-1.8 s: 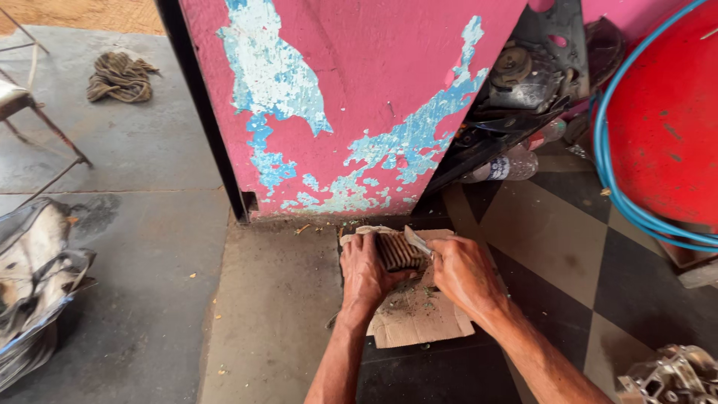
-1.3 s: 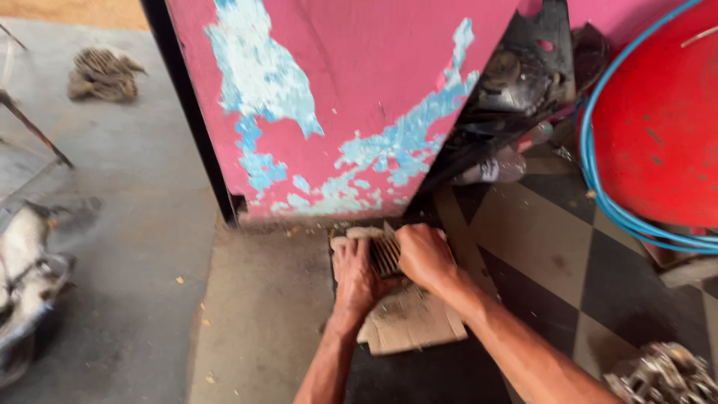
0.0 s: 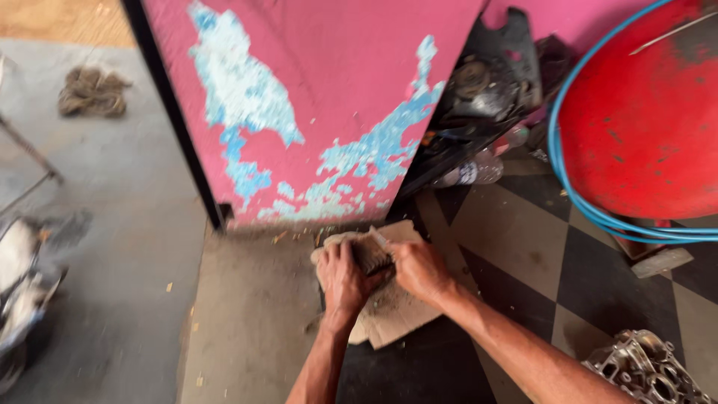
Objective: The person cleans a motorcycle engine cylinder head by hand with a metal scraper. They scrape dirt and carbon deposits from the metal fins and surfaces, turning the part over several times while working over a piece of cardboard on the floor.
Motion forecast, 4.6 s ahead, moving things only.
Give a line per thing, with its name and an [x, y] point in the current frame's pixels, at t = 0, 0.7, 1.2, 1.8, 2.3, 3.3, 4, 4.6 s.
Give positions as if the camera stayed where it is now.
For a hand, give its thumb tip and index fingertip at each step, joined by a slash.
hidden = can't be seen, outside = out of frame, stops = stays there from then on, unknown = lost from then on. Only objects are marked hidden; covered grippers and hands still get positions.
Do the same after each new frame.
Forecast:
finned metal engine cylinder: [369, 255] [371, 254] [365, 254] [383, 259] [380, 260] [378, 258] [378, 259] [341, 259]
flat metal scraper: [386, 245] [395, 249] [381, 241] [423, 254] [402, 251] [402, 254] [398, 250] [360, 252]
left hand: [390, 273]/[353, 245] [389, 274]/[348, 240] [382, 276]/[349, 237] [397, 283]/[362, 241] [400, 283]/[363, 245] [396, 281]/[361, 245] [396, 282]/[359, 242] [339, 291]/[323, 236]
right hand: [402, 254]/[387, 243] [414, 255]/[402, 246] [401, 258]/[387, 245] [438, 259]/[427, 250] [421, 254]/[419, 255] [423, 262]/[416, 257] [411, 253]/[403, 251] [379, 261]/[368, 254]

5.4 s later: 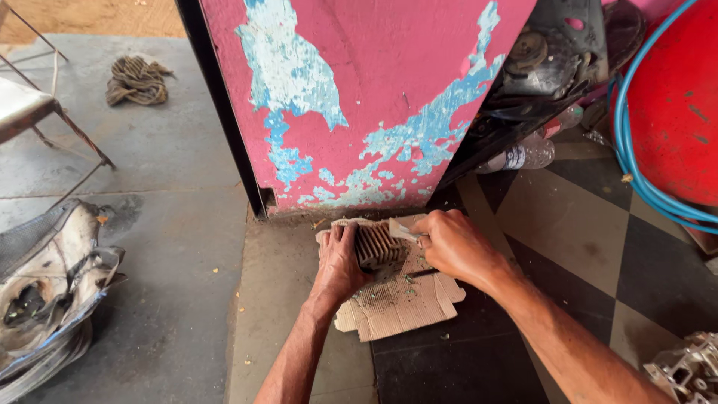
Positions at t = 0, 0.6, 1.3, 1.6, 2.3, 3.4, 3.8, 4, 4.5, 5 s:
flat metal scraper: [412, 237] [387, 229] [413, 227] [389, 228] [394, 237] [407, 240] [397, 232] [400, 233] [408, 235] [394, 232]
right hand: [425, 242]/[414, 232] [399, 236]/[399, 229] [422, 232]/[412, 222] [410, 244]/[404, 244] [413, 241]/[401, 238] [421, 250]/[413, 247] [412, 248]/[410, 246] [415, 242]/[408, 238] [426, 244]/[411, 235] [412, 246]/[401, 241]

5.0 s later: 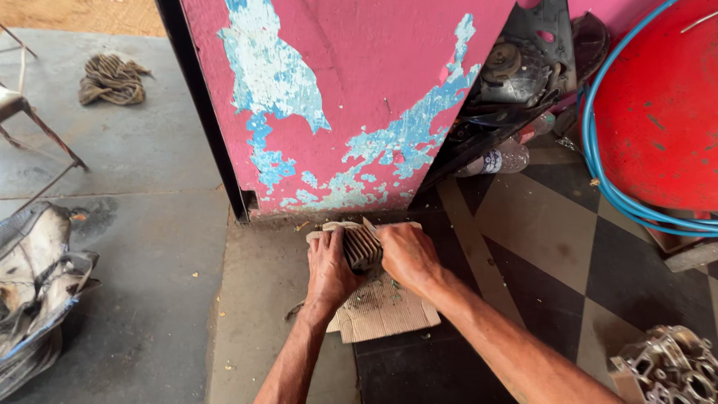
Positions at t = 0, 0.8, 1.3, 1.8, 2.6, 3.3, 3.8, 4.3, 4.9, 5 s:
finned metal engine cylinder: [360, 248] [359, 248] [360, 245] [364, 249] [359, 249] [354, 248] [358, 248] [371, 277] stops
flat metal scraper: [376, 233] [370, 230] [375, 234] [379, 230] [375, 236] [473, 287] [483, 286] stops
left hand: [369, 273]/[342, 228] [370, 274]/[342, 231] [365, 272]/[341, 225] [367, 275]/[342, 224] [371, 272]/[339, 228] [363, 276]/[320, 238] [362, 273]/[326, 237] [360, 252]/[337, 278] [355, 247]/[337, 271] [355, 256]/[336, 273]
right hand: [393, 247]/[382, 242] [386, 243]/[376, 234] [393, 238]/[380, 232] [401, 224]/[381, 226] [395, 239]/[388, 239] [472, 294]/[481, 280] [369, 274]/[371, 243] [385, 269]/[397, 268] [389, 262]/[387, 269] [389, 271]/[387, 275]

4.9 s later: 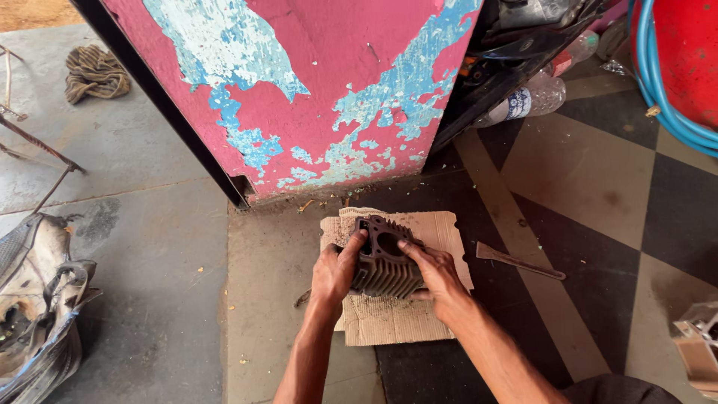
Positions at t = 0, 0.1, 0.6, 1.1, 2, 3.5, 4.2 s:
finned metal engine cylinder: [385, 259] [382, 262] [369, 284] [375, 261] stops
thin dark metal blade: [434, 264] [434, 264] [434, 264] [434, 264] [452, 260] [439, 254] [408, 235]
left hand: [361, 232]/[348, 257] [361, 243]/[346, 260] [360, 322]/[344, 269] [381, 303]/[353, 255] [379, 300]/[351, 249] [379, 291]/[353, 237] [386, 291]/[351, 242]
right hand: [403, 245]/[405, 250] [404, 255]/[404, 258] [383, 313]/[399, 255] [385, 286]/[400, 222] [453, 268]/[453, 262] [435, 263]/[427, 250] [414, 228]/[403, 223]

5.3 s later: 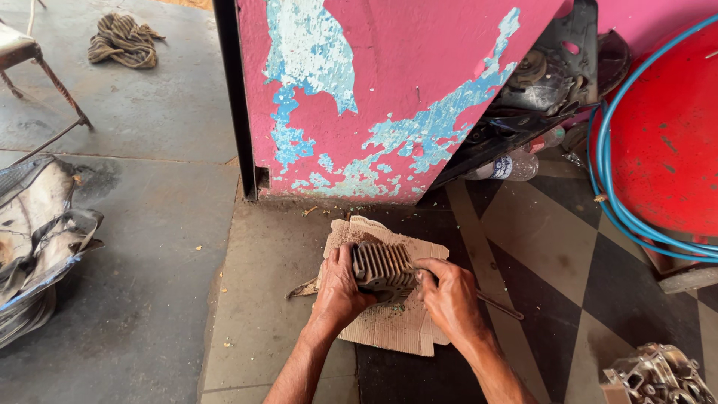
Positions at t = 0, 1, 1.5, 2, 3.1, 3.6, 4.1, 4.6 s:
finned metal engine cylinder: [383, 269] [383, 269] [381, 268] [381, 267] [373, 257] [384, 256] stops
thin dark metal blade: [421, 274] [420, 263] [412, 244] [422, 256] [404, 248] [406, 253] [413, 247] [406, 239]
left hand: [381, 299]/[358, 246] [381, 298]/[358, 245] [385, 297]/[356, 247] [383, 297]/[355, 251] [372, 291]/[351, 236] [381, 303]/[375, 232] [381, 276]/[358, 234] [381, 278]/[360, 230]
right hand: [424, 275]/[418, 263] [424, 260]/[416, 257] [414, 244]/[407, 244] [417, 247]/[409, 249] [404, 246]/[407, 244] [408, 248]/[408, 244] [421, 240]/[417, 235] [414, 239]/[408, 234]

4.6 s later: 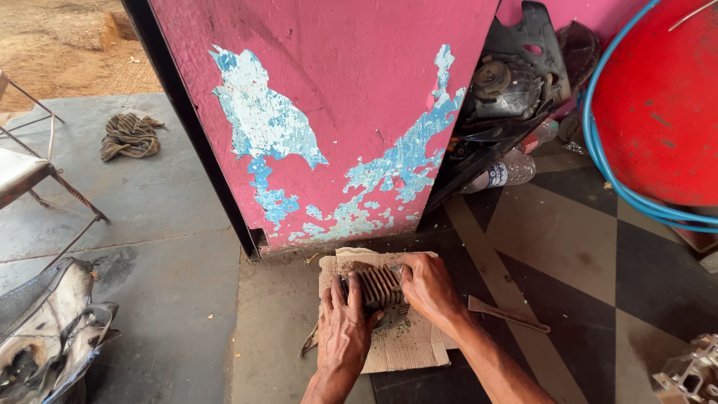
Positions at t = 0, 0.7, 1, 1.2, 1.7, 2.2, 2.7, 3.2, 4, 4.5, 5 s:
thin dark metal blade: [398, 269] [408, 279] [400, 279] [412, 287] [407, 286] [399, 263] [396, 267] [400, 261] [403, 269] [410, 283] [400, 279]
right hand: [406, 268]/[400, 263] [413, 277]/[406, 273] [411, 282]/[397, 268] [425, 292]/[409, 274] [409, 279]/[400, 268] [410, 256]/[399, 250] [405, 260]/[393, 256] [408, 259]/[397, 254] [409, 269]/[397, 260] [419, 285]/[409, 275] [409, 278]/[401, 272]

